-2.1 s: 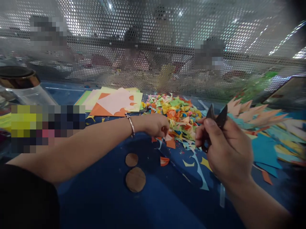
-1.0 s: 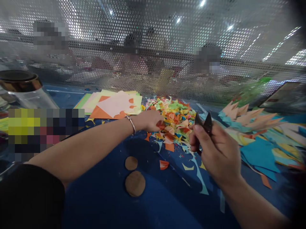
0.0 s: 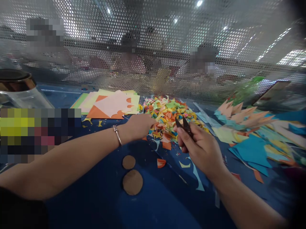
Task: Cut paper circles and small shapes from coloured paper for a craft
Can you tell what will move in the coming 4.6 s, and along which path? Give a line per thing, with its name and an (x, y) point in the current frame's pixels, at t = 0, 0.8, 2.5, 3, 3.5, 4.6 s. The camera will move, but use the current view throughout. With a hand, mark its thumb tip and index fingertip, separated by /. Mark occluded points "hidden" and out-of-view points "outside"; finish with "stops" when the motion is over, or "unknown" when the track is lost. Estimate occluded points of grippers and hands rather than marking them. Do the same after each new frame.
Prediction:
dark thread snips with red handle: (186, 130) (173, 148) (174, 156) (174, 156) (174, 156) (173, 140)
small pale yellow paper sheet: (224, 134) (224, 134) (222, 134) (222, 134) (185, 128) (141, 135)
left hand: (164, 129)/(166, 130) (168, 179)/(174, 174) (175, 203)/(176, 199) (175, 188)/(176, 185) (185, 160)/(182, 144) (166, 141)/(166, 137)
right hand: (193, 131)/(195, 139) (183, 149)/(187, 150) (238, 138)/(242, 144) (237, 136)/(241, 143) (200, 135)/(206, 137) (190, 144)/(195, 148)

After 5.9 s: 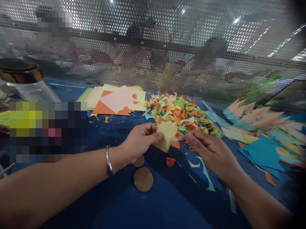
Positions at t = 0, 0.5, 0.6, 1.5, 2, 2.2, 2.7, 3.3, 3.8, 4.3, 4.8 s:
small pale yellow paper sheet: (165, 135) (166, 141) (166, 142) (165, 146) (165, 147) (165, 148) (166, 148) (166, 148) (165, 149) (166, 149) (160, 139)
left hand: (181, 136)/(176, 136) (183, 141)/(177, 142) (182, 142)/(177, 142) (186, 143)/(175, 146) (185, 145)/(175, 148) (185, 145)/(176, 149) (188, 147)/(181, 151) (187, 148)/(180, 151) (188, 150)/(177, 150) (186, 151)/(178, 150) (181, 137)/(176, 132)
right hand: (200, 138)/(202, 147) (197, 140)/(200, 151) (197, 140)/(200, 151) (196, 141)/(201, 153) (195, 142)/(202, 154) (195, 142)/(203, 155) (194, 142)/(200, 154) (193, 141)/(196, 152) (192, 141)/(195, 153) (192, 142)/(194, 152) (199, 133)/(201, 144)

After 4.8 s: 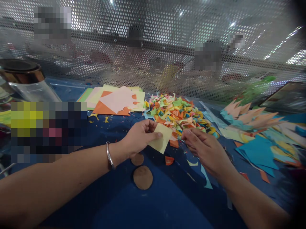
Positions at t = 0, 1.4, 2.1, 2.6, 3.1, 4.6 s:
small pale yellow paper sheet: (160, 138) (161, 133) (161, 130) (161, 130) (161, 130) (161, 134)
left hand: (181, 136)/(175, 132) (187, 135)/(180, 132) (185, 131)/(178, 127) (186, 131)/(179, 129) (187, 132)/(179, 129) (188, 134)/(178, 132)
right hand: (198, 133)/(200, 143) (192, 140)/(191, 144) (193, 140)/(194, 149) (193, 139)/(197, 152) stops

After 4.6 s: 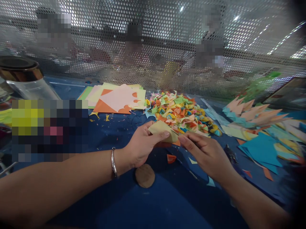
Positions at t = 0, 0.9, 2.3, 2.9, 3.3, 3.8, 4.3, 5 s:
small pale yellow paper sheet: (163, 132) (164, 134) (166, 139) (168, 140) (169, 142) (170, 143) (171, 143) (172, 145)
left hand: (190, 133)/(180, 131) (189, 135)/(186, 136) (191, 139)/(189, 141) (190, 139)/(190, 142) (192, 140)/(190, 143) (194, 142)/(191, 145) (193, 142)/(194, 145) (194, 143)/(194, 151)

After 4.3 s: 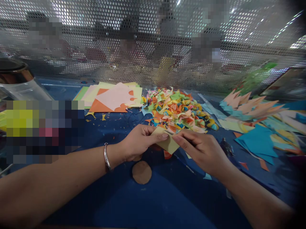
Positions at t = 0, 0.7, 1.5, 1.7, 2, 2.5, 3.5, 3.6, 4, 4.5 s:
dark thread snips with red handle: (174, 133) (173, 133) (174, 134) (173, 133) (174, 133) (173, 134) (173, 135) (172, 135) (173, 134) (181, 128)
small pale yellow paper sheet: (166, 140) (167, 142) (169, 143) (169, 144) (170, 144) (170, 146) (172, 149) (171, 149) (161, 143) (147, 136)
left hand: (187, 138)/(189, 141) (189, 139)/(189, 147) (187, 138)/(189, 143) (186, 139)/(189, 143) (187, 139)/(189, 144) (187, 141)/(189, 146) (190, 143)/(186, 150) (190, 143)/(186, 149) (180, 138)/(177, 142) (165, 129)/(168, 127)
right hand: (189, 138)/(196, 150) (190, 139)/(196, 151) (190, 138)/(196, 151) (190, 139)/(197, 151) (190, 139)/(197, 151) (190, 140)/(197, 152) (188, 139)/(196, 152) (188, 139)/(195, 151) (190, 137)/(197, 149) (196, 131)/(203, 144)

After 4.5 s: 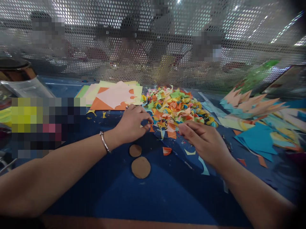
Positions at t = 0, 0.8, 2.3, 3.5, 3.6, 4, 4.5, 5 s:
small pale yellow paper sheet: (147, 134) (131, 128) stops
left hand: (165, 127)/(168, 125) (178, 137)/(178, 139) (186, 132)/(184, 134) (185, 133)/(179, 133) (186, 133)/(178, 132) (186, 139)/(181, 133) (187, 142)/(182, 134) (190, 148)/(186, 136)
right hand: (194, 127)/(201, 140) (190, 127)/(204, 138) (190, 142)/(188, 143) (187, 143)/(186, 145) (187, 142)/(185, 145) (187, 139)/(187, 142) (186, 139)/(190, 141) (186, 139)/(193, 136)

